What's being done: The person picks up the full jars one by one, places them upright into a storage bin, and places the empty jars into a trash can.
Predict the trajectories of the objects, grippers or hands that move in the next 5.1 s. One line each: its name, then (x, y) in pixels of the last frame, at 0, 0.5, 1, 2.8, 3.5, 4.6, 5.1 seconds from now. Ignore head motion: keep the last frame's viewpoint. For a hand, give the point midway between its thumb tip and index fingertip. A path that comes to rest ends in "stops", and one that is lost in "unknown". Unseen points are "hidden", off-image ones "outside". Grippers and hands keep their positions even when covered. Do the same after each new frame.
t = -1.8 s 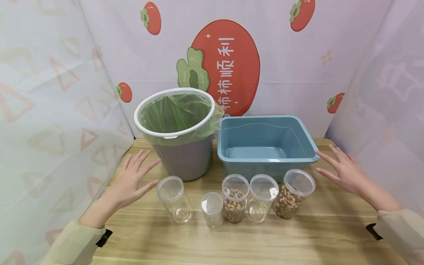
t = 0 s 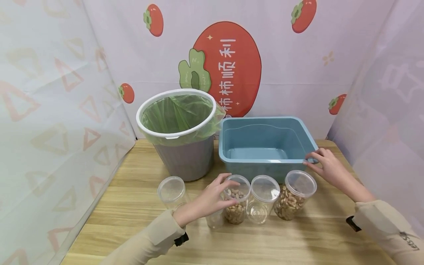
slim clear jar of nuts: (236, 199) (236, 199) (234, 178) (243, 139) (242, 145) (240, 149) (239, 149)
left hand: (239, 195) (241, 194) (238, 169) (250, 123) (249, 135) (247, 140) (257, 144)

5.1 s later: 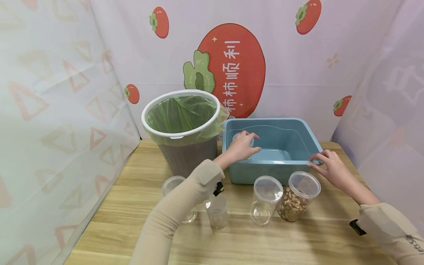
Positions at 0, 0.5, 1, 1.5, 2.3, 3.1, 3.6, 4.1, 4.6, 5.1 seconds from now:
wide clear jar of cashews: (298, 197) (298, 197) (298, 197) (298, 197) (298, 198) (301, 202) (305, 199) (306, 185) (302, 161) (290, 135)
left hand: (261, 144) (284, 161) (310, 180) (323, 192) (320, 195) (322, 196) (325, 191) (325, 172) (321, 143) (309, 113)

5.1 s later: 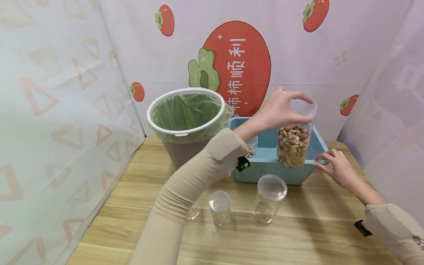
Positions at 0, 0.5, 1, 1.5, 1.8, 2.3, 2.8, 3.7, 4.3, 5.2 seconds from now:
wide clear jar of cashews: (295, 134) (285, 126) (277, 138) (273, 144) (271, 147) stops
left hand: (315, 112) (302, 105) (293, 120) (287, 134) (285, 140) (285, 148) (284, 150) (266, 138) (205, 127) (169, 133)
right hand: (316, 164) (316, 164) (316, 164) (316, 164) (316, 164) (316, 164) (316, 165) (300, 166) (283, 180) (271, 194)

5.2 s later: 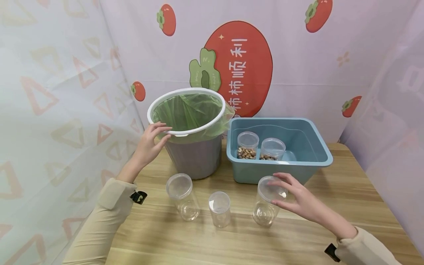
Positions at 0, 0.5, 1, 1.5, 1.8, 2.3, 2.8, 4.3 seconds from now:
tall empty clear jar: (269, 200) (269, 200) (269, 195) (268, 182) (268, 171) (265, 152) (254, 129) (206, 103)
right hand: (272, 195) (269, 196) (270, 190) (272, 175) (276, 165) (282, 138) (283, 103) (221, 81)

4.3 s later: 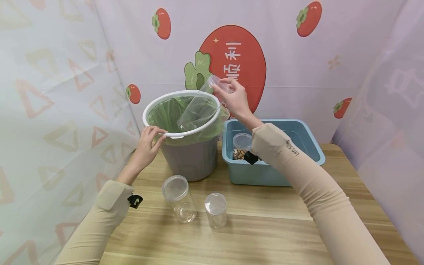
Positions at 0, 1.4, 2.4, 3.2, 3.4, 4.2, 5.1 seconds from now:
small empty frosted jar: (216, 211) (216, 211) (216, 211) (216, 211) (216, 211) (216, 209) (220, 199)
right hand: (216, 83) (211, 127) (214, 191) (214, 207) (213, 210) (213, 211) (217, 197)

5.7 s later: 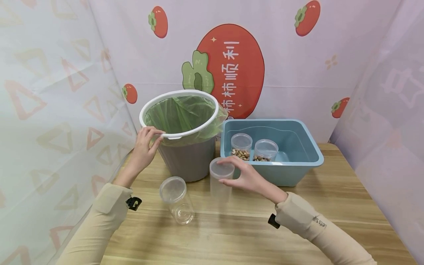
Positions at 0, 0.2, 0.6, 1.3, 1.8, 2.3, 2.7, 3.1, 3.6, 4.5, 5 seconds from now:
small empty frosted jar: (221, 180) (222, 173) (221, 155) (212, 124) (205, 105) (201, 102) (200, 108) hidden hidden hidden hidden
right hand: (220, 174) (220, 166) (220, 143) (215, 103) (210, 85) (204, 85) (200, 93) (199, 101) (200, 119) (185, 179) (179, 192)

